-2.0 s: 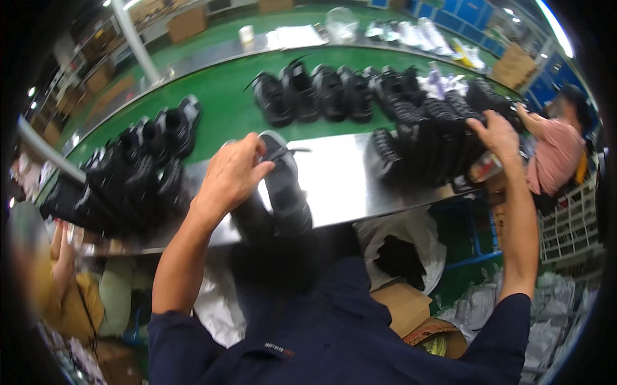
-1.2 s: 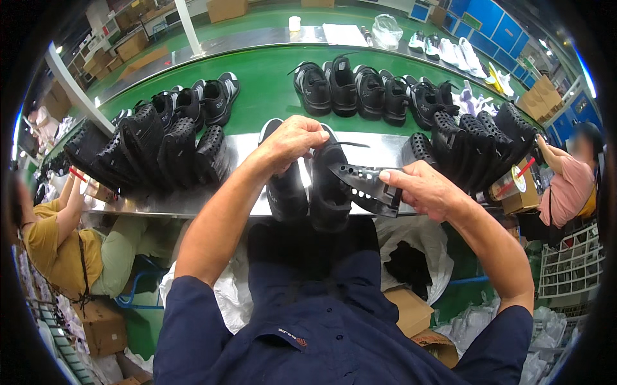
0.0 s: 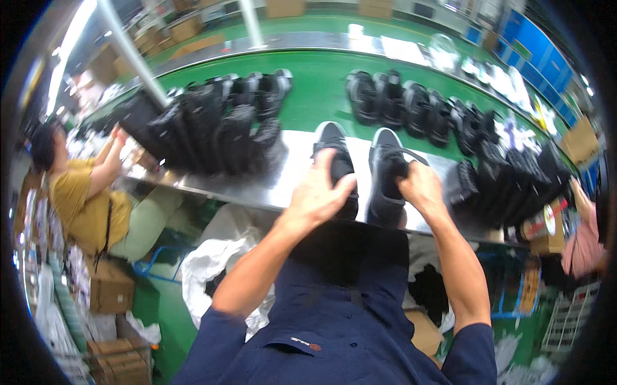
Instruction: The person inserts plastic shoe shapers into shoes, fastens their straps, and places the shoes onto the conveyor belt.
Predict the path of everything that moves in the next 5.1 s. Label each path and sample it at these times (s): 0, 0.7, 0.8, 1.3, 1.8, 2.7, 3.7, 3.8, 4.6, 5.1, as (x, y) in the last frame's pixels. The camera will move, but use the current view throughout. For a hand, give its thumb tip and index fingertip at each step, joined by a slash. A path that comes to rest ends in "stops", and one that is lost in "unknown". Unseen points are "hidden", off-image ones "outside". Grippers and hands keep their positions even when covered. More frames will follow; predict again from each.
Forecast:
black and grey sneaker (left foot): (335, 169) (334, 157) (334, 157) (334, 157) (334, 157) (347, 174) (346, 172) (348, 168) (260, 50) (251, 88)
black and grey sneaker (right foot): (387, 178) (386, 169) (386, 169) (386, 169) (386, 169) (386, 169) (383, 174) (381, 173) (294, 59) (279, 90)
black perforated plastic shoe shaper: hidden (173, 111) (169, 113) (334, 157) (350, 209) hidden hidden hidden hidden hidden
left hand: (353, 176)/(330, 153) (167, 118)/(154, 118) (160, 120)/(151, 118) (349, 234)/(340, 208) (349, 165)/(347, 149) (361, 141)/(355, 144) (354, 158)/(362, 150) (359, 175)/(363, 156) (291, 73)/(284, 61) (353, 106)/(355, 83)
right hand: (403, 181)/(409, 177) (404, 199)/(403, 193) (401, 197)/(401, 193) (381, 188)/(356, 169) (352, 253)/(383, 215) (353, 173)/(365, 163) (399, 177)/(402, 176) (400, 176)/(403, 171) (407, 200)/(416, 192) (406, 203)/(414, 194)

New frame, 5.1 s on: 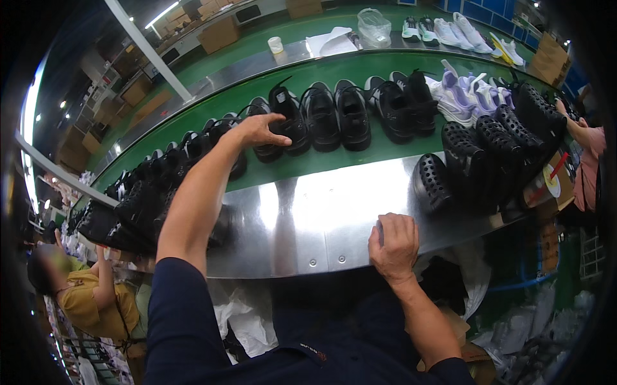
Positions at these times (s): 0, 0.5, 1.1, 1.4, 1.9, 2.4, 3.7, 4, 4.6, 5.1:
black and grey strap sneaker (left foot): (261, 135) (266, 124) (275, 236) (275, 229) (275, 229) (275, 229) (275, 229) (280, 221) (282, 205) (282, 205)
black and grey strap sneaker (right foot): (290, 120) (297, 119) (318, 231) (317, 218) (311, 222) (336, 226) (335, 206) (338, 196) (337, 202) (337, 202)
black perforated plastic shoe shaper: hidden hidden (525, 137) (517, 130) (373, 206) (351, 181) hidden hidden hidden hidden
black perforated plastic shoe shaper: hidden hidden hidden hidden hidden hidden hidden hidden (122, 221) (218, 266)
left hand: (288, 141)/(284, 112) (300, 127)/(286, 121) (299, 240)/(278, 209) (291, 172)/(280, 161) (298, 172)/(292, 180) (346, 168)/(340, 161) (329, 188)/(326, 159) (291, 234)/(266, 210) (114, 226)/(101, 227) (227, 301)/(202, 292)
right hand: (378, 230)/(383, 219) (377, 229)/(382, 217) (514, 193)/(519, 189) (519, 141)/(538, 139) (396, 217)/(427, 213) (351, 200)/(370, 192) (361, 186)/(366, 182) (352, 184)/(359, 169) (387, 204)/(387, 197) (247, 283)/(249, 253)

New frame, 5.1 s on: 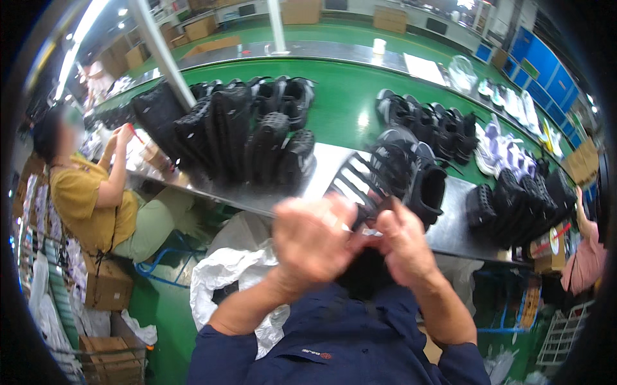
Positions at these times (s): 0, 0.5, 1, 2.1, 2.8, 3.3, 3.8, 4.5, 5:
black and grey strap sneaker (left foot): (393, 164) (393, 164) (393, 169) (383, 194) (385, 196) (373, 187) (374, 186) (359, 191) (360, 206)
black perforated plastic shoe shaper: (355, 191) (386, 221) (413, 201) hidden hidden hidden hidden hidden hidden
left hand: (354, 225)/(346, 205) (392, 183)/(387, 159) (378, 168)/(386, 160) (398, 149)/(393, 147) (394, 167)/(382, 139) (374, 183)/(368, 149) (382, 168)/(392, 150) (367, 177)/(366, 175) (345, 233)/(326, 205)
right hand: (378, 214)/(365, 196) (385, 264)/(413, 234) (425, 207)/(435, 223) (387, 179)/(400, 174) (406, 183)/(418, 171) (377, 187)/(389, 197) (382, 191)/(387, 193) (369, 192)/(373, 193) (359, 239)/(366, 238)

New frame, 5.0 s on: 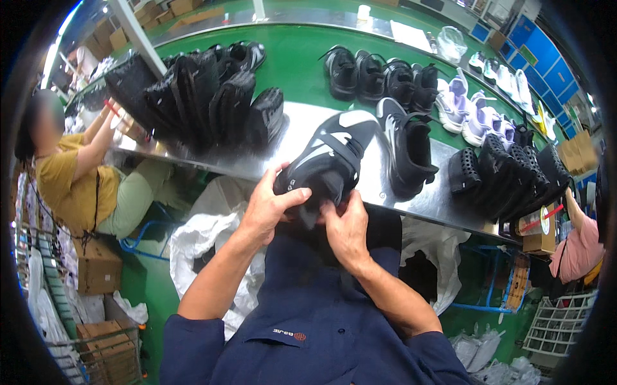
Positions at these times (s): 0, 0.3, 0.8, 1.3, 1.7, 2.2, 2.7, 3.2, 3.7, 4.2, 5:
black and grey strap sneaker (left foot): (326, 164) (308, 218) (304, 244) (295, 251) (294, 250) (312, 178) (316, 162) (326, 148) (330, 148) (342, 133) (342, 133)
black and grey strap sneaker (right foot): (406, 149) (406, 149) (406, 149) (406, 149) (406, 149) (406, 149) (406, 149) (406, 149) (406, 149) (389, 151) (394, 154)
left hand: (308, 192)/(291, 164) (265, 223)/(277, 183) (277, 238)/(307, 204) (270, 243)/(302, 213) (268, 242)/(296, 212) (302, 182)/(297, 183) (302, 159)/(300, 153) (315, 138)/(320, 130) (315, 146)/(315, 136) (341, 154)/(340, 145) (386, 141)/(393, 127)
right hand: (325, 200)/(335, 198) (361, 238)/(360, 217) (328, 242)/(328, 235) (313, 241)/(315, 236) (306, 235)/(313, 225) (318, 165)/(323, 155) (323, 153)/(328, 143) (331, 161)/(339, 166) (334, 160)/(342, 164) (401, 161)/(411, 162) (396, 160)/(409, 161)

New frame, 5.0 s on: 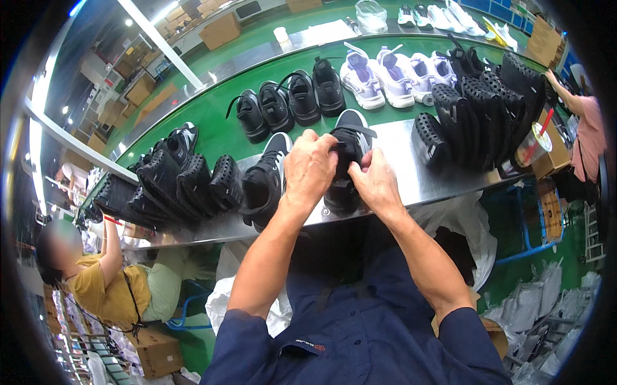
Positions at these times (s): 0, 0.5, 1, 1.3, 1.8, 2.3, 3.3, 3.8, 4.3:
black and grey strap sneaker (left foot): (264, 181) (264, 181) (264, 181) (264, 181) (264, 181) (276, 181) (184, 129) (188, 146) (188, 146)
black and grey strap sneaker (right foot): (347, 162) (346, 157) (342, 167) (341, 166) (338, 164) (316, 172) (204, 119) (211, 139) (211, 139)
left hand: (331, 154)/(331, 138) (339, 157)/(321, 168) (333, 161)/(320, 172) (325, 157)/(320, 171) (330, 158)/(324, 170) (285, 219)/(293, 190) (184, 124)/(187, 124) (265, 111)/(261, 97) (349, 150)/(339, 138)
right hand: (352, 165)/(367, 159) (333, 178)/(341, 184) (361, 144)/(361, 154) (350, 157)/(351, 165) (345, 166)/(348, 173) (329, 171)/(328, 158) (384, 188)/(388, 179) (384, 188)/(389, 178) (390, 183)/(393, 174)

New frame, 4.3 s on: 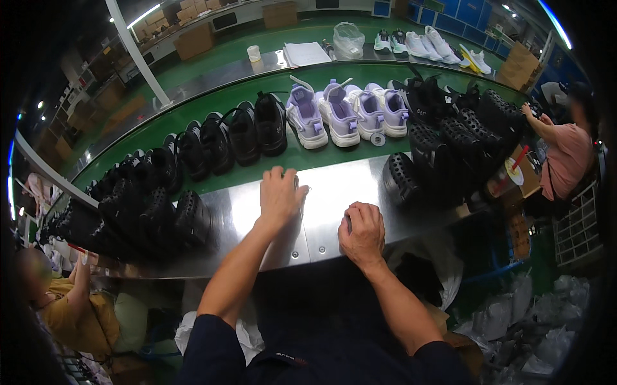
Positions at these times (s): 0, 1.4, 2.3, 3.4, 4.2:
pair of white and purple sneakers: (323, 114) (318, 122) (272, 57) (232, 63) (232, 63)
pair of black and grey sneakers: (256, 129) (256, 129) (256, 129) (249, 138) (302, 98)
left hand: (304, 188)/(294, 175) (315, 217)/(304, 199) (323, 231)/(316, 211) (305, 221)/(302, 204) (219, 155)/(213, 153)
right hand: (346, 223)/(350, 214) (315, 138)/(322, 129) (272, 67)/(277, 62) (234, 168)/(249, 161) (322, 146)/(328, 147)

